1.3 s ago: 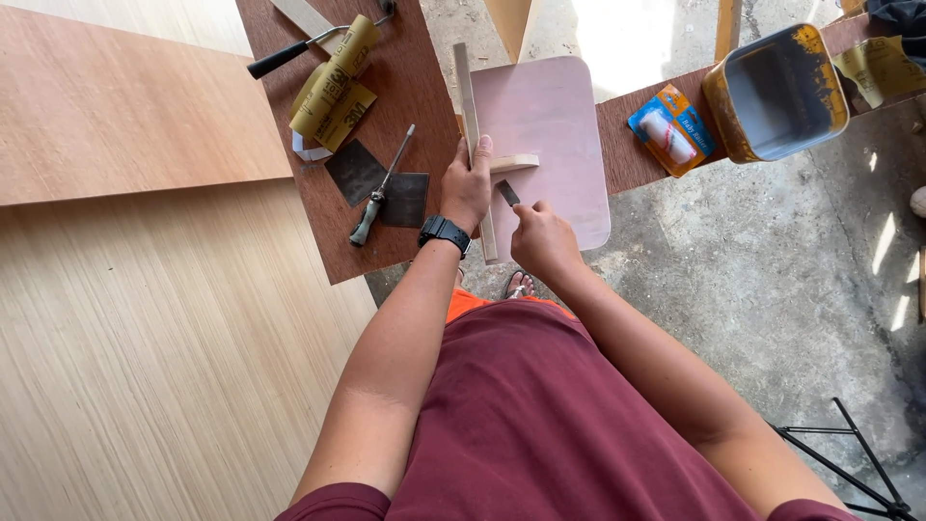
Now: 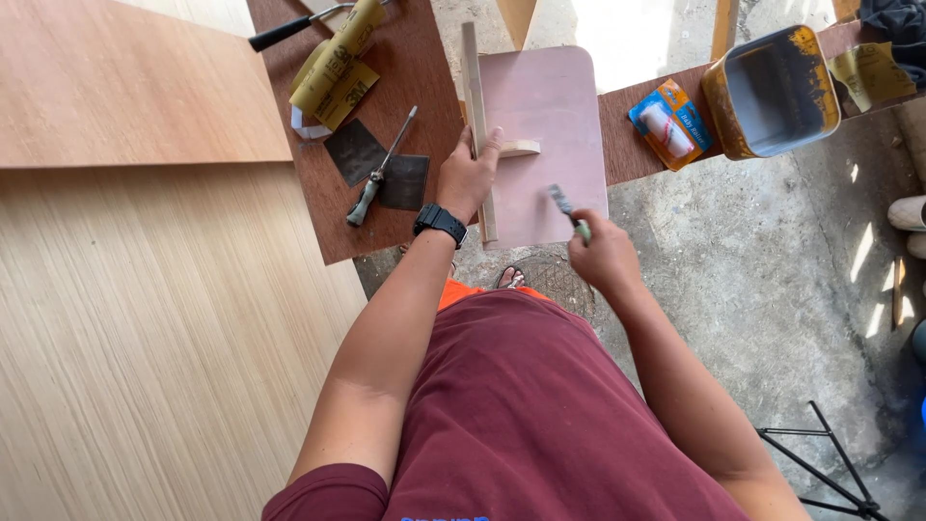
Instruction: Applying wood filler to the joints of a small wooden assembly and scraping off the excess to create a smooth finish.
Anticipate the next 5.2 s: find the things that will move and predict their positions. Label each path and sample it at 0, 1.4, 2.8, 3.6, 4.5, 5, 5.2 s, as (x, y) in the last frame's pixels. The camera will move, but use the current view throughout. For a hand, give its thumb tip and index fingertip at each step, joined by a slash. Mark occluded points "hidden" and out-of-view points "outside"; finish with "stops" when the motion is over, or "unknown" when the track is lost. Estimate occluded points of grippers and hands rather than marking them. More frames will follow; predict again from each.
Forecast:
green-handled putty knife: (574, 220) (507, 241) (494, 246) (490, 236) (483, 277) (481, 207) (479, 208)
small wooden shelf assembly with pink panel: (524, 145) (468, 118) (474, 122) (473, 117) (451, 124) (451, 124) (462, 124)
left hand: (501, 131)/(469, 128) (403, 100)/(390, 89) (422, 103)/(400, 99) (422, 104)/(400, 101) (447, 220)/(453, 222) (425, 101)/(396, 49) (421, 104)/(416, 74)
right hand: (577, 237)/(571, 217) (513, 256)/(505, 236) (494, 259)/(489, 239) (493, 246)/(490, 236) (467, 247)/(454, 229) (471, 195)/(458, 177) (469, 196)/(458, 181)

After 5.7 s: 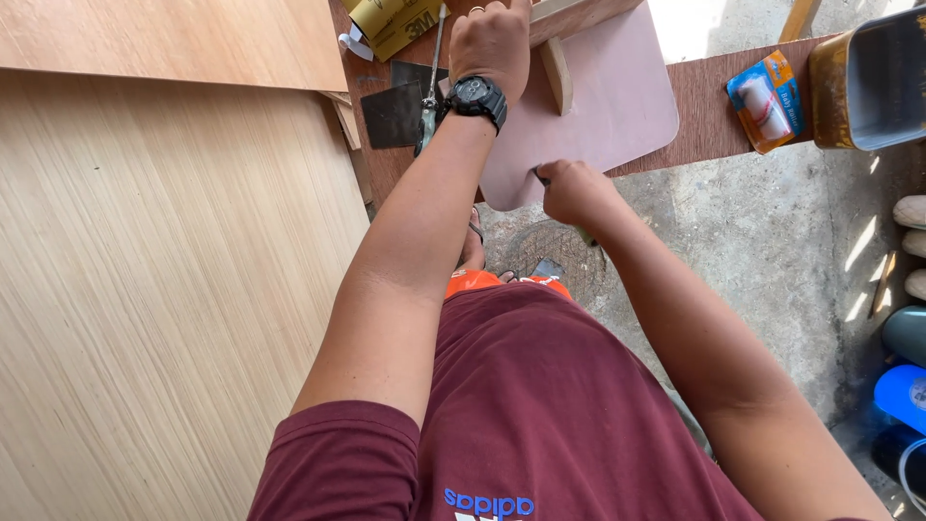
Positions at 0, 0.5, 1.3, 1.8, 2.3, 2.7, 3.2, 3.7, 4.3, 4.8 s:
green-handled putty knife: (563, 201) (574, 199) (593, 249) (566, 185) (590, 199) (583, 203) (618, 234) (631, 258) (646, 256) (641, 256)
left hand: (492, 42)/(516, 10) (497, 36)/(517, 2) (503, 27)/(514, 15) (504, 30)/(518, 9) (499, 29)/(516, 16) (501, 28)/(516, 10) (524, 40)/outside (600, 200)/(590, 199) (564, 231)/(565, 212) (582, 240)/(581, 201)
right hand: (560, 192)/(538, 175) (565, 178)/(546, 166) (586, 236)/(566, 224) (562, 172)/(552, 165) (576, 179)/(555, 171) (583, 194)/(573, 194) (608, 213)/(589, 208) (616, 235)/(595, 221) (637, 233)/(624, 219) (635, 230)/(622, 218)

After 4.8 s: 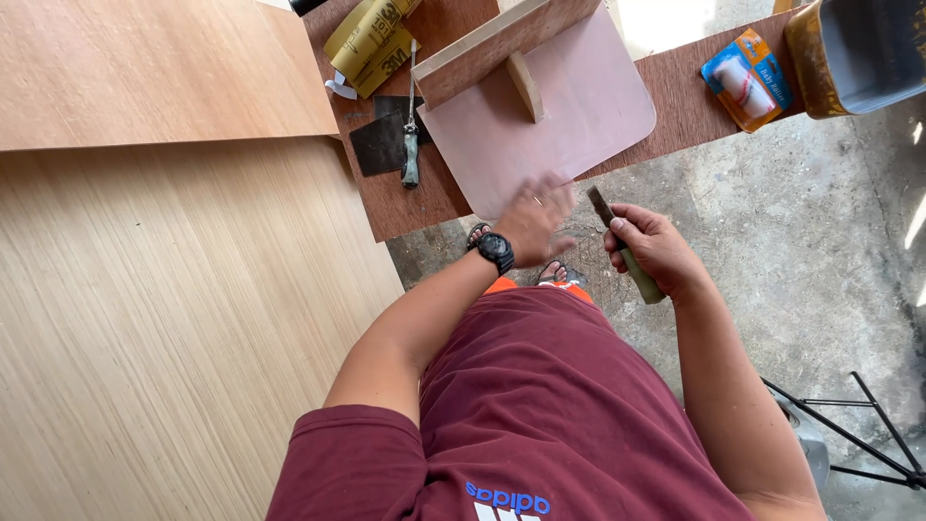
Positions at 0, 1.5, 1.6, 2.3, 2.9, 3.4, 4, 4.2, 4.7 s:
green-handled putty knife: (624, 245) (537, 136) (542, 142) (603, 221) (601, 213) (588, 205) (565, 202) (578, 186) (512, 100)
small wooden shelf assembly with pink panel: (530, 85) (520, 79) (520, 78) (527, 77) (527, 83) (520, 67) stops
left hand: (572, 237)/(567, 199) (513, 177)/(468, 119) (512, 177)/(468, 120) (513, 176)/(467, 118) (516, 212)/(504, 158) (494, 196)/(483, 143) (516, 151)/(518, 153) (521, 199)/(524, 206) (514, 180)/(514, 171)
right hand: (613, 219)/(600, 209) (538, 136)/(534, 136) (536, 144)/(534, 140) (592, 214)/(580, 207) (595, 203)/(576, 179) (582, 196)/(562, 171) (555, 195)/(532, 172) (566, 176)/(550, 151) (504, 95)/(498, 77)

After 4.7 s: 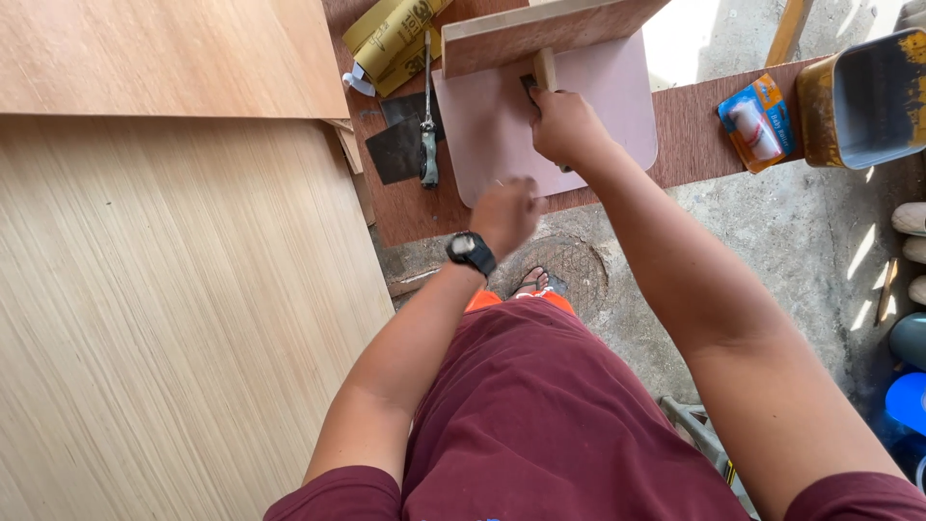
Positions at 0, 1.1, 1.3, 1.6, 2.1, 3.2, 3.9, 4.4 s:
green-handled putty knife: (546, 122) (549, 114) (555, 139) (562, 181) (625, 248) (546, 110) (549, 137) (590, 259)
left hand: (537, 201)/(537, 191) (522, 153)/(494, 94) (520, 152)/(491, 95) (520, 151)/(491, 93) (519, 136)/(508, 101) (535, 221)/(531, 209) (509, 186)/(485, 125) (510, 173)/(490, 121)
right hand: (540, 117)/(532, 96) (552, 122)/(547, 131) (557, 144)/(549, 147) (562, 178)/(554, 172) (615, 238)/(597, 222) (539, 113)/(532, 91) (545, 143)/(535, 125) (586, 264)/(569, 241)

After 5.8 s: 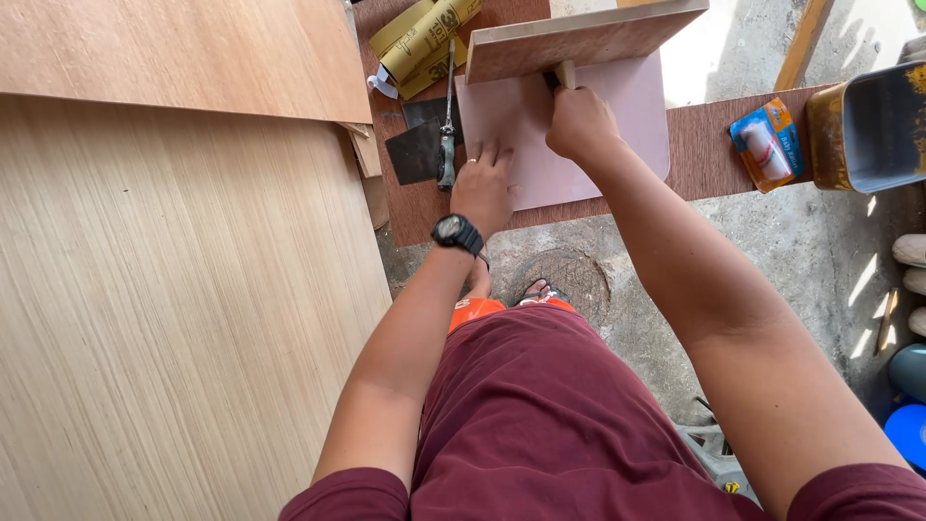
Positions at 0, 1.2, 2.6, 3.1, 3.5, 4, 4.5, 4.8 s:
green-handled putty knife: (563, 110) hidden (599, 241) (590, 257) (524, 177) (487, 114) (490, 122) (491, 128)
left hand: (515, 189)/(510, 153) (517, 190)/(498, 139) (506, 238)/(506, 249) (487, 226)/(485, 225) (436, 107)/(438, 87) (470, 45)/(509, 19) (509, 55)/(501, 55) (507, 56)/(503, 55)
right hand: (567, 130)/(562, 120) (586, 236)/(591, 240) (598, 238)/(583, 208) (581, 263)/(571, 224) (514, 182)/(510, 147) (481, 103)/(472, 80) (483, 102)/(480, 114) (480, 113)/(478, 108)

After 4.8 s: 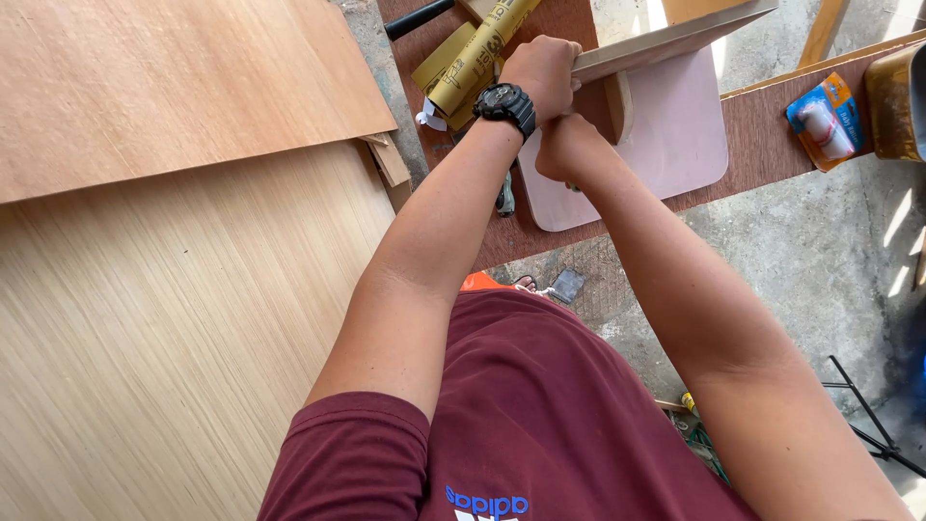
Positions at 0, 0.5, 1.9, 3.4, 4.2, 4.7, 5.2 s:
green-handled putty knife: (566, 164) (568, 191) (635, 274) (586, 192) (644, 270) (620, 181) (592, 126)
small wooden shelf assembly with pink panel: (622, 104) (619, 108) (639, 113) (625, 104) (628, 100) (628, 100) (620, 93)
left hand: (567, 82)/(565, 82) (568, 75)/(557, 74) (583, 209)/(586, 216) (542, 209)/(529, 143) (600, 191)/(595, 198) (556, 214)/(546, 230) (561, 235)/(554, 187)
right hand: (556, 152)/(548, 142) (570, 202)/(560, 185) (646, 272)/(617, 240) (587, 200)/(570, 169) (651, 267)/(624, 237) (609, 172)/(599, 139) (583, 129)/(587, 121)

